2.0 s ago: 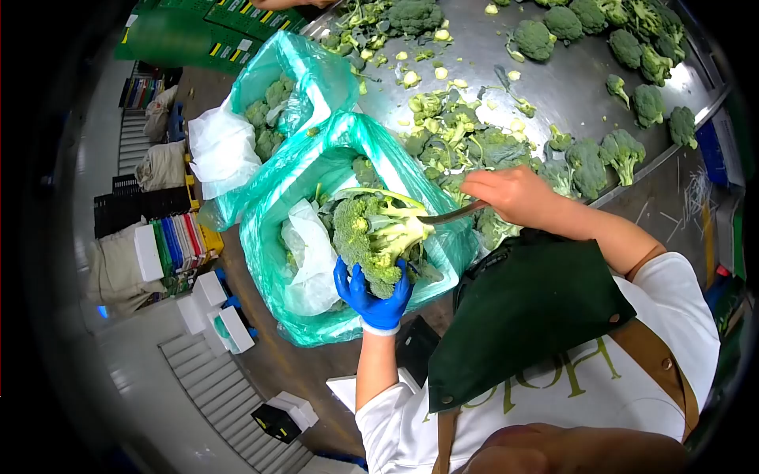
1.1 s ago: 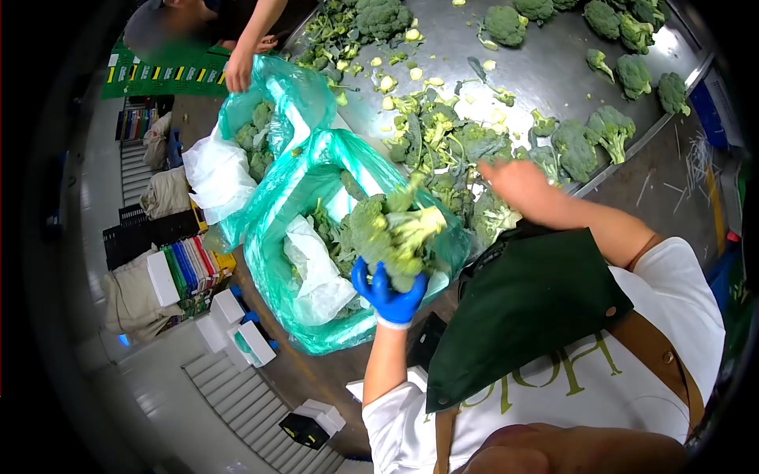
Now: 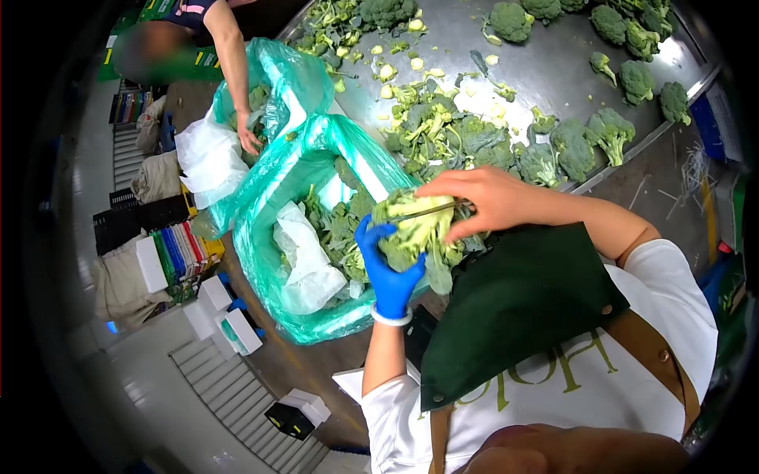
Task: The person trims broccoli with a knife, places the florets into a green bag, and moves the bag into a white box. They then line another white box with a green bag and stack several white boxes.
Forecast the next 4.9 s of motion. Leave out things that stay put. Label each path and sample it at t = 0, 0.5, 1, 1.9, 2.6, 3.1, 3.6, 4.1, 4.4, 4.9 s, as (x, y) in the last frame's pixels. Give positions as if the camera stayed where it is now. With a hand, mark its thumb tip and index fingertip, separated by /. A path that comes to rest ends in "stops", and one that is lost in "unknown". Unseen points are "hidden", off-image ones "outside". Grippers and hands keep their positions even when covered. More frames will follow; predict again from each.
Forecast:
curved knife with wooden handle: (436, 210) (464, 173) (457, 202) (440, 207) (444, 205) (442, 207) (428, 208) (424, 212) (438, 192) (438, 194)
broccoli head with long stalk: (415, 228) (426, 220) (381, 238) (383, 240) (389, 237) (387, 228) (393, 228) (389, 225) (384, 224) (382, 222)
left hand: (422, 252)/(388, 228) (430, 255)/(371, 190) (353, 262)/(365, 227) (353, 255)/(369, 228) (358, 260)/(371, 230) (404, 245)/(384, 219) (440, 247)/(392, 215) (401, 240)/(394, 211) (368, 238)/(385, 210) (401, 230)/(388, 204)
right hand: (451, 239)/(422, 192) (445, 170)/(463, 190) (483, 181)/(463, 173) (475, 196)/(469, 191) (482, 185)/(479, 178) (475, 177)/(455, 165) (455, 195)/(444, 184) (451, 198)/(445, 186) (468, 189)/(454, 173) (464, 176)/(451, 158)

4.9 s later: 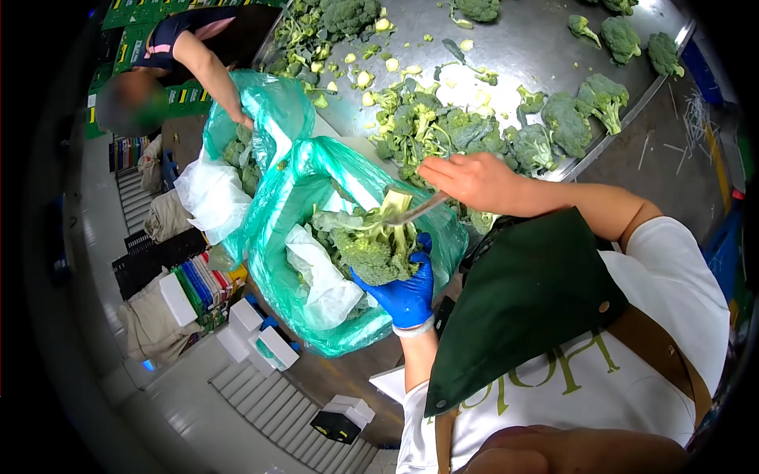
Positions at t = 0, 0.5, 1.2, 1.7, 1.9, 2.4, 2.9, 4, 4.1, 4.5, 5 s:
curved knife with wooden handle: (425, 207) (430, 151) (570, 14) (505, 117) (515, 123) (488, 137) (384, 194) (426, 214) (432, 206) (426, 222) (427, 210)
broccoli head with long stalk: (376, 243) (404, 219) outside outside stops
round broccoli head: hidden hidden hidden (359, 218) (360, 221) (296, 265) (335, 254) (383, 250) (386, 247) (399, 251) (416, 268)
left hand: (393, 249)/(380, 222) (372, 237)/(398, 200) (366, 234)/(372, 217) (383, 217)/(357, 197) (379, 219)/(359, 203) (292, 277)/(280, 273) (329, 265)/(338, 237) (411, 254)/(347, 232) (412, 252)/(350, 229) (384, 264)/(369, 236) (395, 284)/(383, 252)
right hand: (448, 183)/(432, 169) (447, 196)/(433, 180) outside (489, 127)/(484, 121) (499, 136)/(495, 131) (476, 155)/(472, 154) (372, 208)/(367, 202) (456, 180)/(427, 177) (459, 173)/(438, 165) (454, 196)/(425, 187) (480, 161)/(466, 155)

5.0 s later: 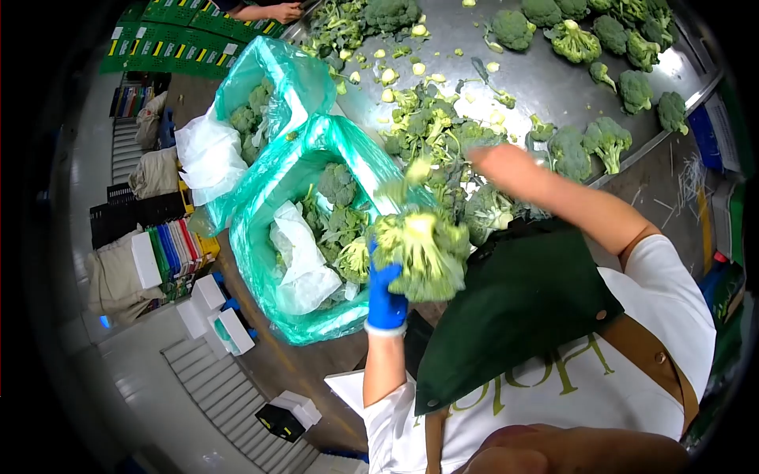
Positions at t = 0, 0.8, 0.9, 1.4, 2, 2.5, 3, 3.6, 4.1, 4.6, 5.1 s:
curved knife with wooden handle: (440, 197) (449, 175) (450, 171) (455, 198) (479, 177) (472, 159) (557, 80) (550, 46) (523, 117) (418, 205) (446, 179)
round broccoli head: (420, 251) (399, 211) (406, 210) (397, 214) (410, 226) (417, 201) (510, 89) (594, 11) stops
small leafy broccoli head: (337, 184) (337, 184) (337, 184) (337, 184) (337, 184) (337, 184) (337, 184) (337, 184) (327, 179) (347, 232) (374, 245)
left hand: (392, 266)/(382, 236) (444, 248)/(348, 222) (443, 242)/(360, 216) (421, 234)/(361, 211) (440, 253)/(366, 236) (447, 236)/(413, 233) (435, 222)/(398, 192) (318, 228)/(309, 220) (341, 185)/(318, 170) (332, 253)/(330, 231) (387, 266)/(349, 242)
right hand: (490, 169)/(477, 161) (436, 215)/(425, 191) (438, 211)/(428, 192) (487, 179)/(468, 168) (451, 184)/(447, 181) (454, 203)/(440, 176) (532, 95)/(534, 84) (541, 57)/(532, 44) (522, 138)/(516, 130) (441, 179)/(418, 168) (479, 172)/(462, 156)

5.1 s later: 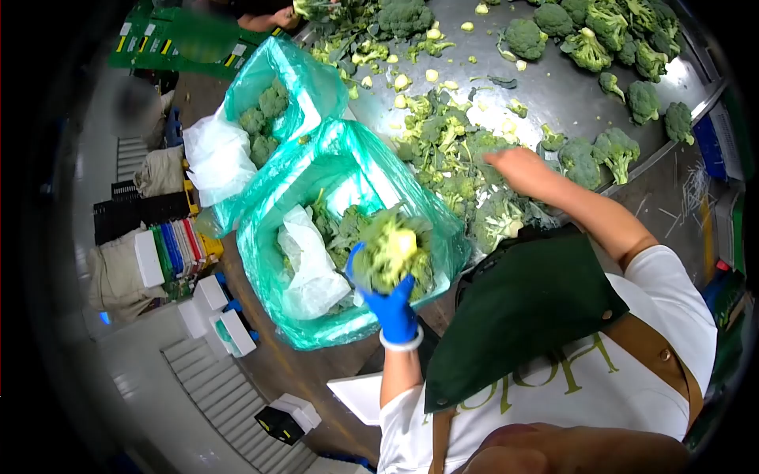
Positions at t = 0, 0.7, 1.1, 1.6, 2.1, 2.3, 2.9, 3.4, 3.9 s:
curved knife with wooden handle: (464, 188) (496, 157) (590, 92) (547, 75) (519, 153) (516, 163) (417, 197) (451, 185) (454, 187)
small leafy broccoli head: (393, 252) (465, 193) (557, 65) hidden hidden hidden hidden hidden hidden
large yellowish broccoli head: (393, 249) (393, 249) (393, 249) (393, 249) (398, 248) (342, 236) (376, 236) (397, 219) (402, 225)
left hand: (404, 274)/(365, 249) (483, 241)/(421, 195) (410, 238)/(395, 215) (370, 255)/(352, 233) (401, 265)/(386, 229) (327, 250)/(315, 238) (312, 252)/(337, 220) (375, 248)/(356, 219) (383, 251)/(346, 227)
right hand: (493, 181)/(477, 165) (486, 184)/(479, 173) (575, 73)/(571, 80) (527, 81)/(522, 75) (504, 166)/(501, 163) (502, 178)/(499, 175) (409, 230)/(409, 210) (439, 227)/(430, 180) (450, 210)/(439, 190)

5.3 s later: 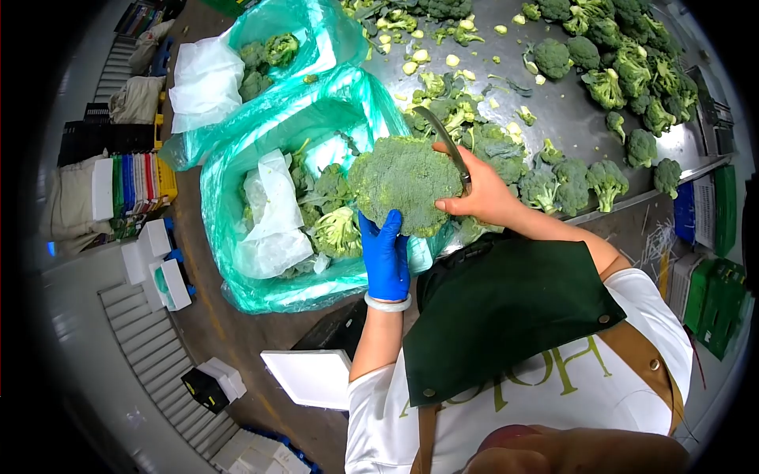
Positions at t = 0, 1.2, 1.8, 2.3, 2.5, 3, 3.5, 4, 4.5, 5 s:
curved knife with wooden handle: (454, 154) (452, 158) (464, 149) (476, 162) (464, 191) (478, 188) (460, 165) (459, 141) (476, 148) (491, 154)
large yellowish broccoli head: (406, 185) (392, 190) (394, 193) (391, 199) (399, 202) (384, 195) (406, 193) (413, 189) (440, 177) (437, 188)
left hand: (392, 212)/(375, 193) (356, 208)/(358, 190) (339, 219)/(360, 187) (351, 223)/(366, 197) (363, 224)/(369, 198) (345, 196)/(370, 175) (367, 198)/(393, 179) (368, 189)/(400, 171) (382, 192)/(423, 177) (417, 217)/(385, 171)
right hand: (439, 207)/(434, 149) (442, 201)/(426, 151) (447, 193)/(432, 160) (485, 180)/(481, 153) (496, 184)/(486, 173) (504, 178)/(495, 165) (499, 148)/(486, 123) (468, 182)/(457, 121) (476, 170)/(466, 132) (485, 180)/(472, 163)

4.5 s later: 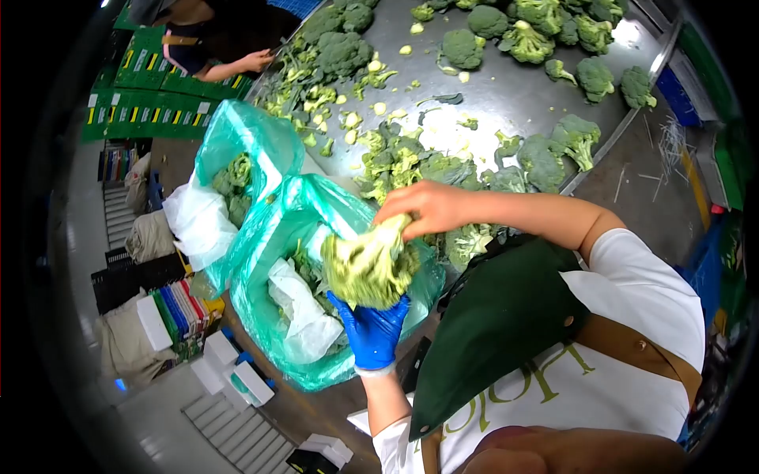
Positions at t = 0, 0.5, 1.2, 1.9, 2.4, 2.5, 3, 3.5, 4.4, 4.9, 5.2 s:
curved knife with wooden handle: (395, 217) (414, 211) (404, 243) (394, 276) (389, 258) (391, 253) (403, 222) (420, 217) (421, 236) (389, 165) (414, 242)
large yellowish broccoli head: (370, 263) (379, 267) (368, 276) (365, 302) (362, 294) (344, 305) (367, 293) (388, 278) (381, 280) (420, 281) (384, 279)
left hand: (336, 291)/(365, 263) (372, 297)/(343, 264) (374, 301)/(324, 280) (344, 338)/(335, 299) (386, 316)/(318, 298) (360, 319)/(298, 315) (349, 302)/(316, 283) (390, 311)/(373, 277) (391, 294)/(383, 276) (379, 290)/(403, 271) (361, 302)/(371, 275)
right hand: (403, 237)/(375, 214) (415, 241)/(405, 225) (436, 222)/(415, 216) (414, 243)/(392, 240) (430, 231)/(411, 220) (450, 202)/(430, 186) (400, 268)/(389, 254) (398, 215)/(415, 247) (423, 220)/(413, 210) (424, 148)/(391, 136) (434, 217)/(416, 213)

